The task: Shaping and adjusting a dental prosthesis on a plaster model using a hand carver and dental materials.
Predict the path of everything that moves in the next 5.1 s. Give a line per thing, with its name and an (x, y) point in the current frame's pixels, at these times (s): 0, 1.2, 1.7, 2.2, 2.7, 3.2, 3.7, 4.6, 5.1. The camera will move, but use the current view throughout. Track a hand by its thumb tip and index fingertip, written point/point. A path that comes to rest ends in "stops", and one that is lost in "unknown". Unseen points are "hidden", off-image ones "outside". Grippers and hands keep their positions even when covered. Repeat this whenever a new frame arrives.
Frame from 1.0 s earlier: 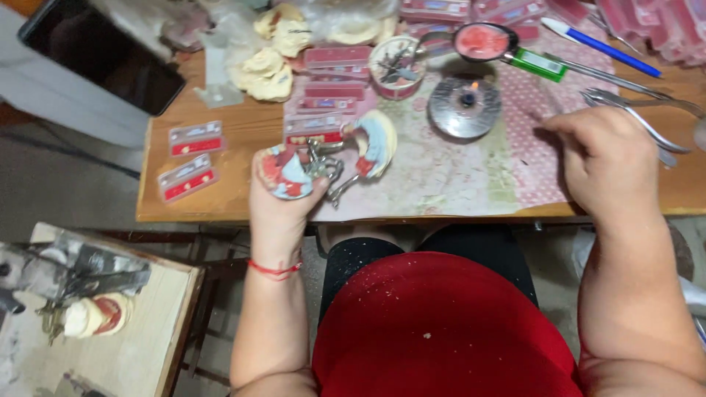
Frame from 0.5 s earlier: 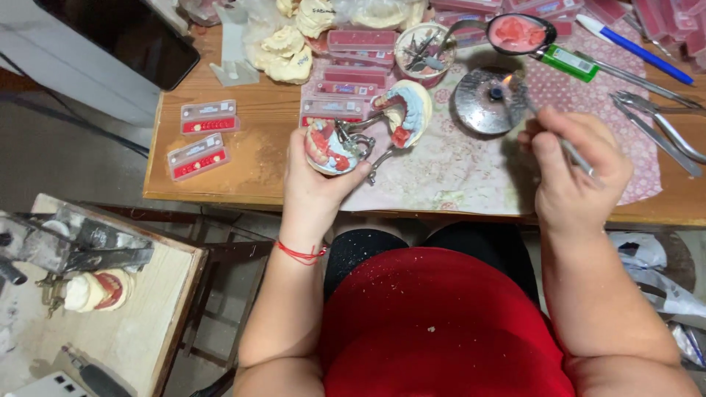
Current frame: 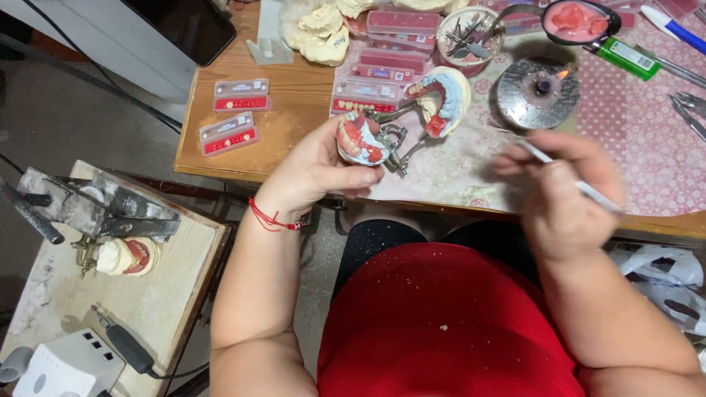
metal wax carver: (563, 173) (434, 209) (438, 213) (439, 209) (444, 211) (458, 161) (445, 201) (428, 176) (442, 174)
left hand: (377, 178)/(375, 134) (380, 171)/(367, 135) (380, 174)/(368, 141) (379, 176)/(369, 140) (385, 172)/(370, 123) (384, 168)/(360, 113) (376, 167)/(352, 114) (386, 176)/(356, 104) (379, 174)/(350, 116)
right hand: (545, 163)/(538, 142) (390, 181)/(410, 194) (388, 180)/(408, 194) (387, 178)/(409, 191) (394, 187)/(415, 191) (418, 153)/(414, 139) (402, 184)/(423, 188) (381, 170)/(408, 168) (416, 167)/(397, 115)

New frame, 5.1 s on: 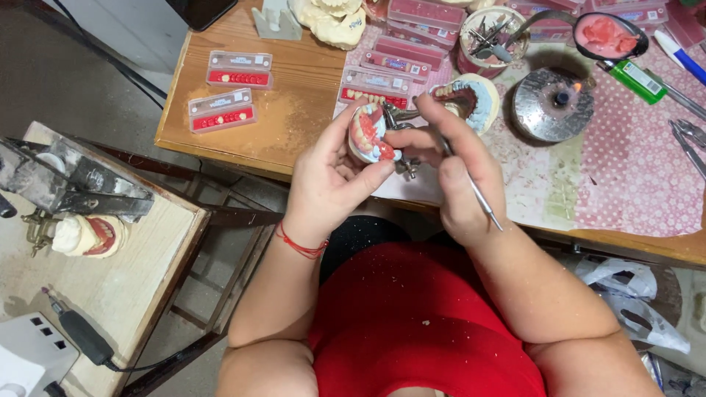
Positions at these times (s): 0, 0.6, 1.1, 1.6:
metal articulator with plaster denture models: (397, 118) (389, 143) (403, 122) (410, 122)
metal wax carver: (466, 174) (427, 185) (476, 174) (460, 196)
left hand: (390, 168)/(364, 104) (382, 205)/(352, 146) (411, 186)/(356, 108) (388, 191)/(391, 157)
right hand: (444, 165)/(420, 108) (418, 196)/(432, 176) (454, 167)/(470, 154) (438, 195)/(465, 192)

